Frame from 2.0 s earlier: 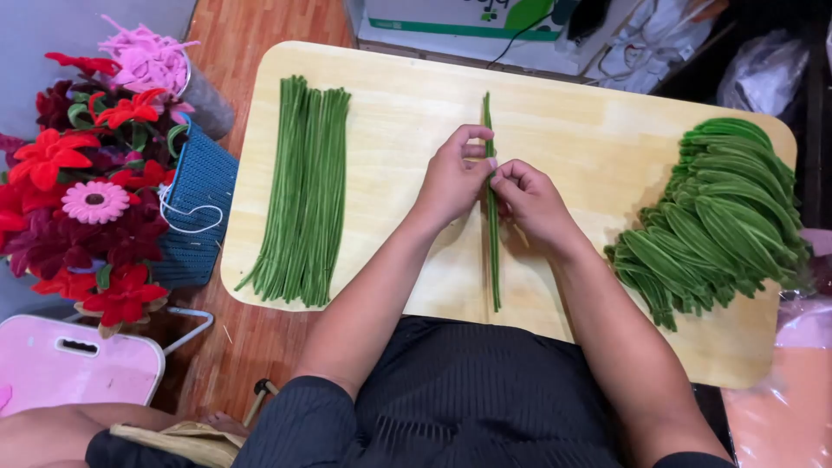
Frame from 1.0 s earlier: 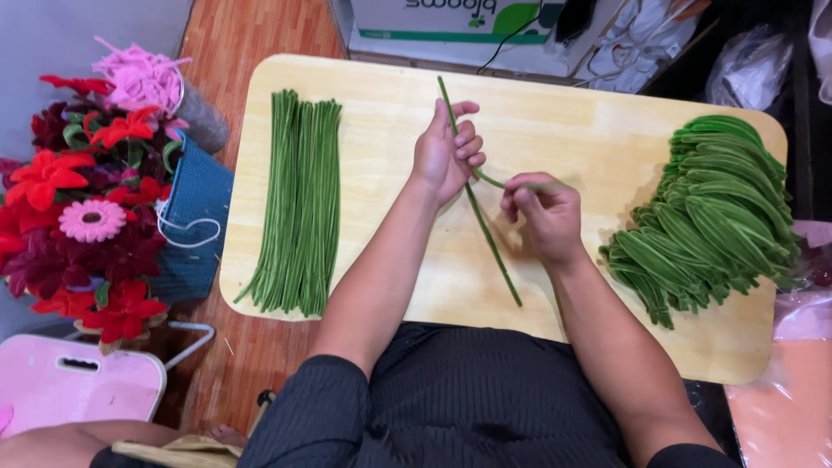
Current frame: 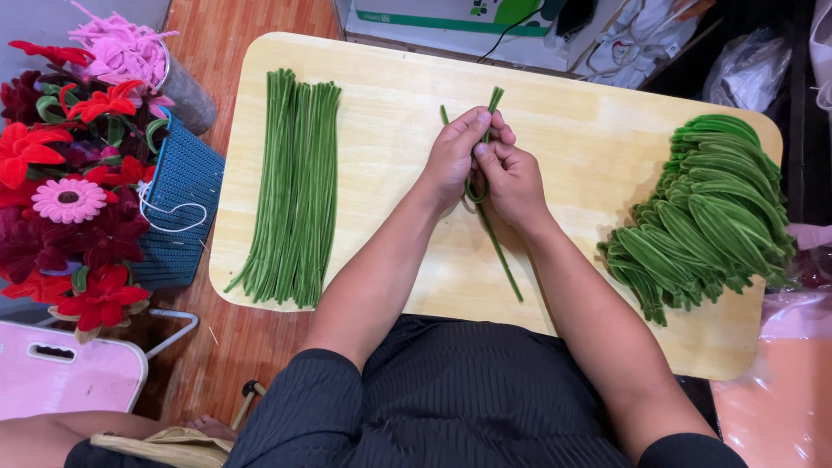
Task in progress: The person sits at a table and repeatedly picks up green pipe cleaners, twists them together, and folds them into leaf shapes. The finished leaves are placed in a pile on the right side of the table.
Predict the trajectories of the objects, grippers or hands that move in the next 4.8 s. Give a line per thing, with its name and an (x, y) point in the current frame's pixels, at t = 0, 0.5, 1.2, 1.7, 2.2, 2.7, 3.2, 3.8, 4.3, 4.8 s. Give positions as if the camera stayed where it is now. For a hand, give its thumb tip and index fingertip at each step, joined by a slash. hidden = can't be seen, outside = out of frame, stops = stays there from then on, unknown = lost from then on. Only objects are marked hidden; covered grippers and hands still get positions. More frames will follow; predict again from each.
green pipe cleaner: (482, 146) (456, 118) (457, 117) (442, 117) (447, 118) (465, 123) (453, 111) (433, 124) (458, 145) (464, 143)
green pipe cleaner: (481, 212) (481, 212) (481, 212) (481, 212) (481, 212) (481, 212) (433, 263) (586, 221) (500, 217) (510, 215)
left hand: (485, 113)/(501, 122) (429, 85)/(441, 93) (437, 91)/(447, 102) (412, 83)/(421, 95) (426, 87)/(435, 93) (504, 144)/(511, 136) (465, 108)/(459, 103) (424, 96)/(426, 87) (453, 126)/(448, 113) (464, 123)/(461, 116)
right hand: (481, 143)/(473, 166) (496, 151)/(479, 178) (489, 158)/(485, 151) (497, 143)/(474, 158) (473, 156)/(471, 176) (514, 142)/(512, 155) (463, 275)/(459, 269) (571, 215)/(568, 193) (497, 205)/(509, 233) (510, 202)/(514, 227)

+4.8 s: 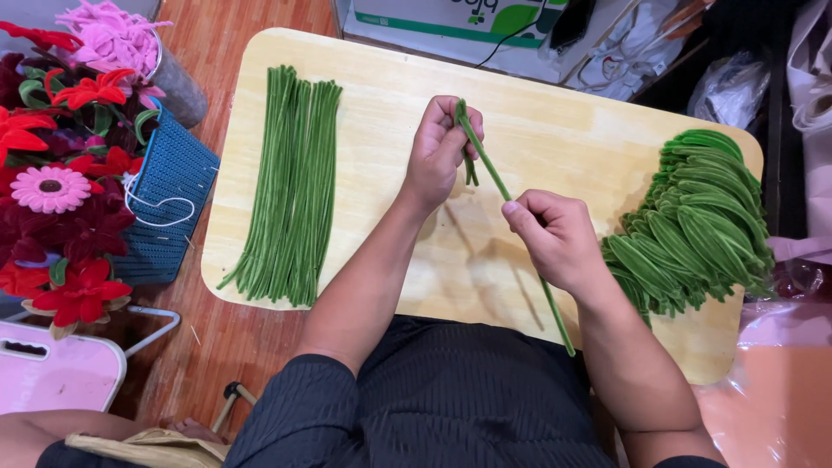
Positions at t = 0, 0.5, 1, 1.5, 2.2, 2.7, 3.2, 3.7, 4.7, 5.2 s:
green pipe cleaner: (465, 146) (457, 141) (463, 149) (500, 174) hidden hidden (477, 184) (483, 219) hidden hidden
green pipe cleaner: (515, 216) (493, 163) (537, 183) (532, 153) (609, 111) (624, 126) (648, 122) (574, 188) (564, 197) (548, 175)
left hand: (467, 127)/(464, 119) (467, 125)/(461, 114) (491, 139)/(492, 144) (528, 170)/(528, 172) (525, 164)/(531, 155) (534, 160)/(532, 151) (525, 161)/(530, 158) (531, 194)/(545, 192) (543, 177)/(549, 178) (544, 179)/(546, 184)
right hand: (509, 204)/(512, 230) (496, 187)/(508, 152) (639, 142)/(629, 140) (541, 112)/(540, 93) (678, 59)/(675, 44) (705, 89)/(699, 83) (554, 166)/(528, 149) (569, 183)/(574, 192) (558, 183)/(557, 192) (556, 179)/(566, 190)

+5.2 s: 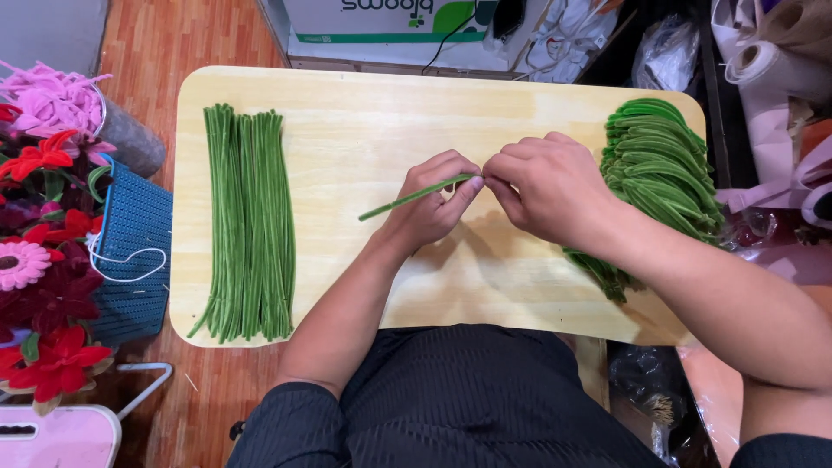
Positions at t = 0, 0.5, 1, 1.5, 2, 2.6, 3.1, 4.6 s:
green pipe cleaner: (422, 194) (486, 156) (469, 166) (479, 174) (457, 142) hidden hidden hidden
left hand: (481, 177)/(484, 181) (479, 167)/(489, 155) (473, 165)/(476, 185) (478, 168)/(481, 168) (460, 156)/(463, 164) (469, 167)/(475, 168) (461, 153)/(465, 146) (464, 154)/(466, 146)
right hand: (492, 175)/(504, 183) (505, 157)/(503, 161) (503, 160)/(500, 173) (496, 169)/(496, 171) (490, 144)/(474, 140) (496, 175)/(493, 175) (488, 162)/(482, 157) (478, 178)/(471, 172)

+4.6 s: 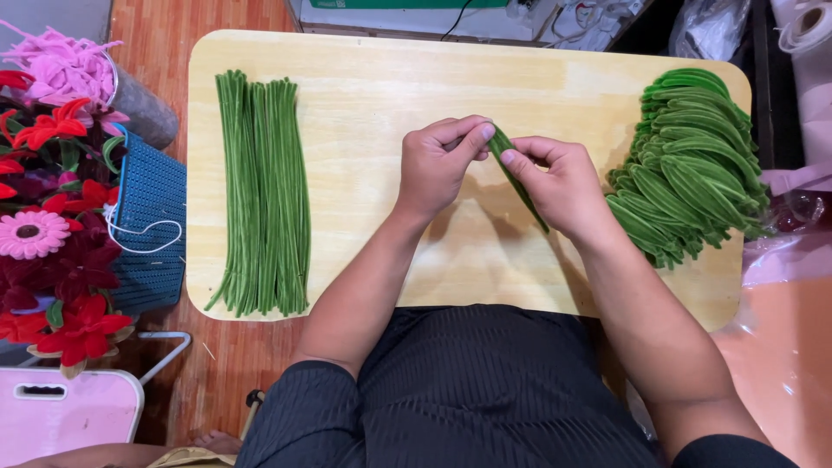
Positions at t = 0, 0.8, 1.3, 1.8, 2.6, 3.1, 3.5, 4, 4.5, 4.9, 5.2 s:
green pipe cleaner: (515, 172) (507, 171) (503, 180) (504, 166) (536, 104) (492, 113) (485, 101) (506, 155) (510, 156) (510, 154) (501, 143)
left hand: (488, 127)/(491, 118) (485, 141)/(492, 128) (479, 138)/(485, 139) (474, 124)/(480, 123) (525, 206)/(538, 133) (484, 202)/(532, 111) (508, 187)/(515, 100) (501, 156)/(506, 157) (498, 157)/(494, 167) (500, 156)/(505, 167) (496, 145)/(492, 146)
right hand: (502, 153)/(494, 147) (508, 163)/(501, 177) (508, 180)/(498, 181) (518, 181)/(507, 187) (553, 144)/(544, 153) (523, 141)/(543, 119) (532, 121)/(529, 121) (514, 152)/(516, 157) (537, 150)/(543, 154) (512, 147)/(513, 151) (508, 160)/(508, 163)

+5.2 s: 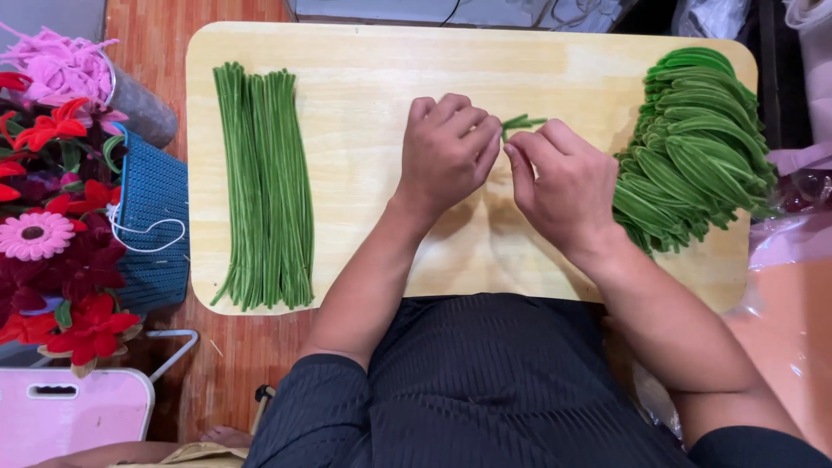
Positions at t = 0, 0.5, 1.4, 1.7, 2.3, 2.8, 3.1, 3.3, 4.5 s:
green pipe cleaner: (504, 127) (482, 125) (488, 148) (487, 161) (504, 126) (520, 94) (479, 98) (468, 99) (743, 107)
left hand: (499, 129)/(495, 131) (490, 117)/(498, 124) (503, 131)/(514, 139) (509, 161)/(513, 168) (509, 182)/(509, 202) (505, 128)/(537, 128) (518, 128)/(525, 134) (507, 113)/(511, 134) (501, 115)/(502, 120)
right hand: (511, 145)/(512, 148) (510, 125)/(510, 127) (526, 135)/(526, 140) (523, 151)/(525, 158) (525, 179)/(525, 179) (551, 137)/(534, 158) (508, 134)/(503, 167) (497, 130)/(499, 169) (782, 136)/(768, 116)

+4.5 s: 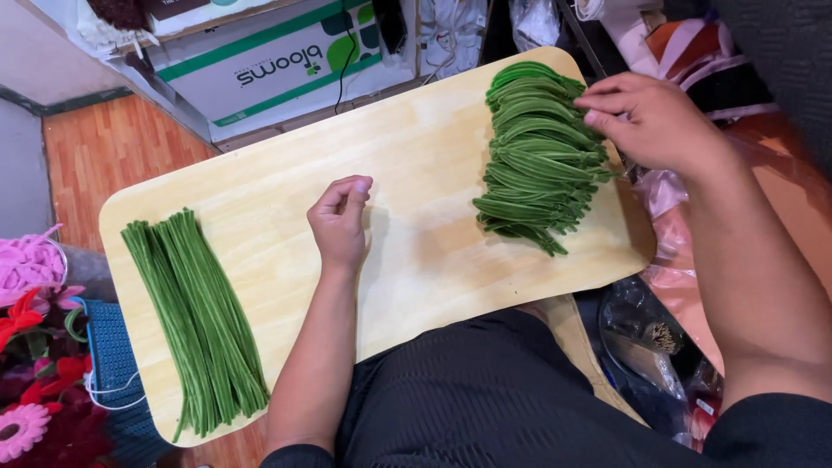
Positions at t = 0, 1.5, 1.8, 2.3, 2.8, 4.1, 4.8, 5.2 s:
green pipe cleaner: hidden hidden hidden hidden (137, 219) (353, 225) (350, 250) (347, 248)
green pipe cleaner: hidden hidden hidden hidden (114, 230) (370, 232) stops
left hand: (363, 183)/(368, 186) (365, 180)/(370, 179) (362, 184)/(368, 184) (373, 181)/(376, 181) (354, 187)/(363, 190) (295, 176)/(311, 162) (304, 178)/(309, 156) (296, 175)/(299, 157)
right hand: (590, 117)/(576, 103) (205, 316)/(212, 316) (205, 327)/(216, 324) (200, 302)/(204, 302) (119, 237)/(126, 242) (347, 227)/(342, 234) (366, 224)/(357, 218) (345, 245)/(333, 250)

